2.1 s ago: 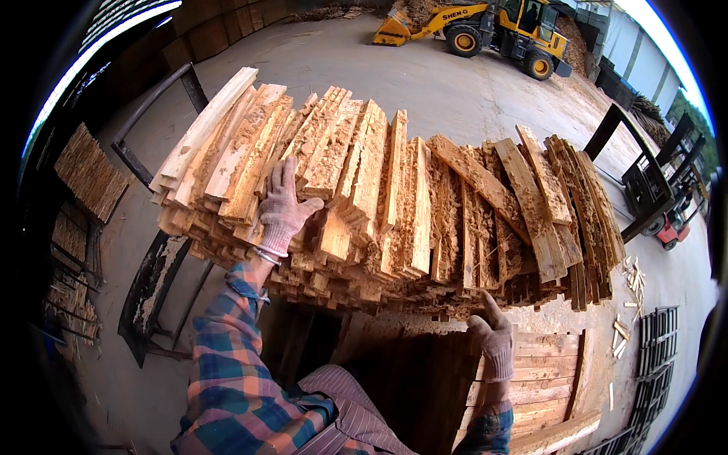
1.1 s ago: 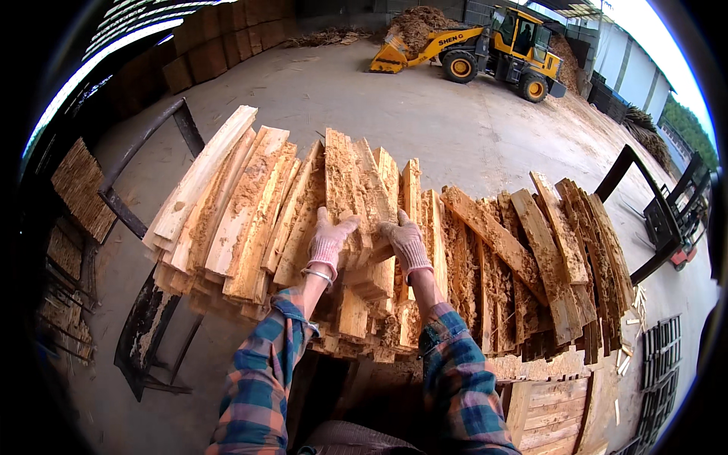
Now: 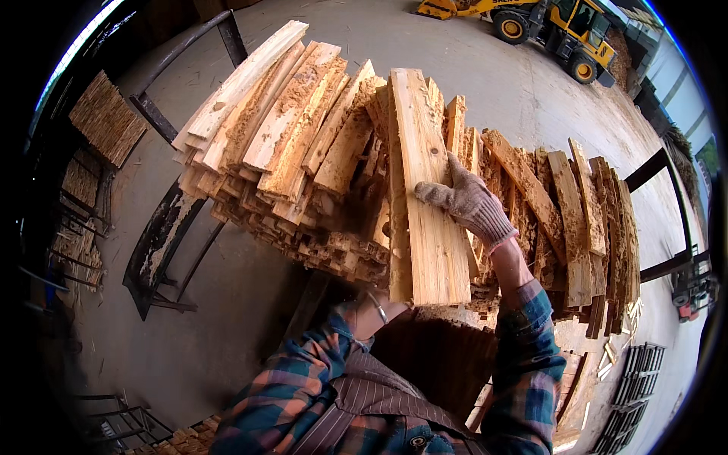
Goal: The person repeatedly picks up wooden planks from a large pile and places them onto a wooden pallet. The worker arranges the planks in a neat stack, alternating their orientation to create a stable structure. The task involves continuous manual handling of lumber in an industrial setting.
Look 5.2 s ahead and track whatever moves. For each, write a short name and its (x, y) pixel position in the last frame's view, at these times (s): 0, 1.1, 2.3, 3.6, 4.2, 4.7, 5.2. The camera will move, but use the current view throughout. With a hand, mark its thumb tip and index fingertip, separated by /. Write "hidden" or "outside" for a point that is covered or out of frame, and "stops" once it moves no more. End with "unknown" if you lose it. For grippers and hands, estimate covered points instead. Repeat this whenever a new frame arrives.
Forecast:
large bundle of wooden planks: (423, 188) (377, 203) (386, 232) outside outside outside outside
left hand: (384, 237)/(394, 227) (350, 276)/(361, 267) (359, 251)/(368, 247) outside outside outside outside
right hand: (418, 188)/(442, 158) (443, 221)/(440, 211) (428, 242)/(415, 245) outside outside outside outside

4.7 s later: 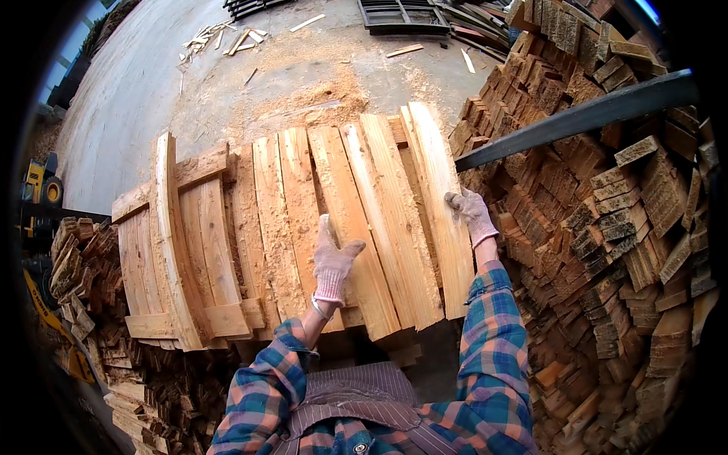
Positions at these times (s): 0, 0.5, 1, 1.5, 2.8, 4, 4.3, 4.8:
large bundle of wooden planks: (373, 222) (369, 216) (352, 225) (345, 227) (362, 228) (305, 211) stops
pale wooden spacer plank: hidden hidden hidden hidden (379, 321) (339, 302) stops
pale wooden spacer plank: hidden hidden hidden hidden (390, 337) (326, 228) (311, 151) (303, 152)
left hand: (355, 241)/(326, 221) (386, 248)/(360, 214) (288, 244)/(262, 226) (294, 242)/(269, 222) (442, 255)/(458, 233) (188, 260)/(156, 245) (190, 263)/(157, 246) (186, 258)/(159, 247)
right hand: (451, 194)/(446, 188) (458, 188)/(454, 189) (435, 195)/(442, 191) (429, 240)/(467, 203) (379, 329)/(379, 324) (365, 239)/(328, 212) (342, 161)/(313, 145) (332, 162)/(309, 134)

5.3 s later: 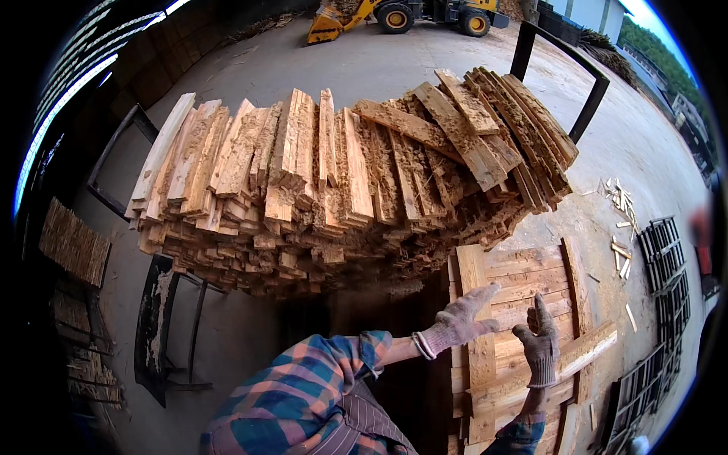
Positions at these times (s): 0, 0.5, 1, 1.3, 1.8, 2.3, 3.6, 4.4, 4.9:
bundle of wooden planks: (293, 139) (271, 123) (274, 113) (290, 124) (290, 142) (291, 155) outside outside (538, 450)
left hand: (492, 325)/(489, 284) (277, 166)/(269, 156) (298, 179)/(307, 178) (293, 169)/(321, 171) (310, 215)/(335, 201) (298, 226)/(329, 224) (504, 430)/(504, 428) (564, 394)/(591, 376) (570, 387)/(594, 376)
right hand: (512, 331)/(535, 295) (283, 173)/(308, 156) (276, 172)/(274, 150) (310, 150)/(335, 141) (313, 188)/(338, 163) (313, 237)/(329, 198) outside outside outside

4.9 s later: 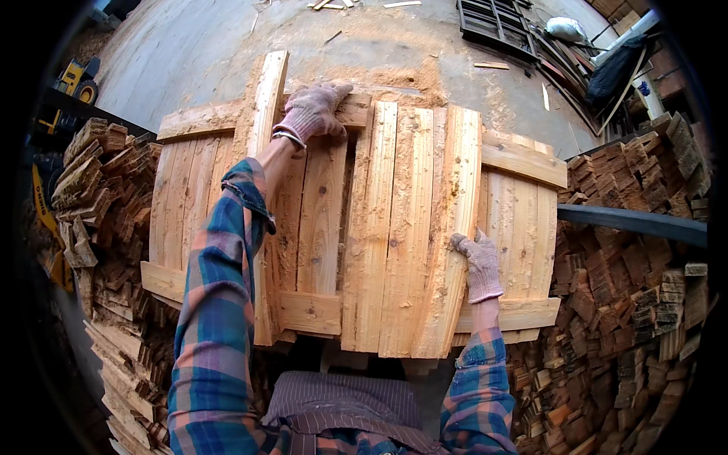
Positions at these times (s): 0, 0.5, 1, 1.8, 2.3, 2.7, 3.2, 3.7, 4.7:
bundle of wooden planks: (409, 227) (405, 233) (380, 244) (380, 244) (380, 244) (380, 244) (380, 244) (380, 244) (392, 216)
small bundle of wooden planks: hidden hidden hidden (99, 352) (108, 358) (121, 373) (110, 342) (410, 88) (487, 236)
left hand: (341, 134)/(348, 86) (264, 198)/(224, 154) (280, 231)/(237, 192) (150, 414)/(144, 418) (149, 391)/(138, 393) (169, 393)/(169, 383) (127, 357)/(131, 334) (403, 262)/(380, 231) (427, 281)/(408, 243)
right hand: (457, 239)/(456, 233) (419, 245)/(459, 209) (472, 235)/(484, 211) (121, 347)/(106, 322) (129, 361)/(118, 339) (142, 361)/(151, 357) (215, 384)/(184, 339) (403, 263)/(409, 198) (490, 240)/(520, 206)

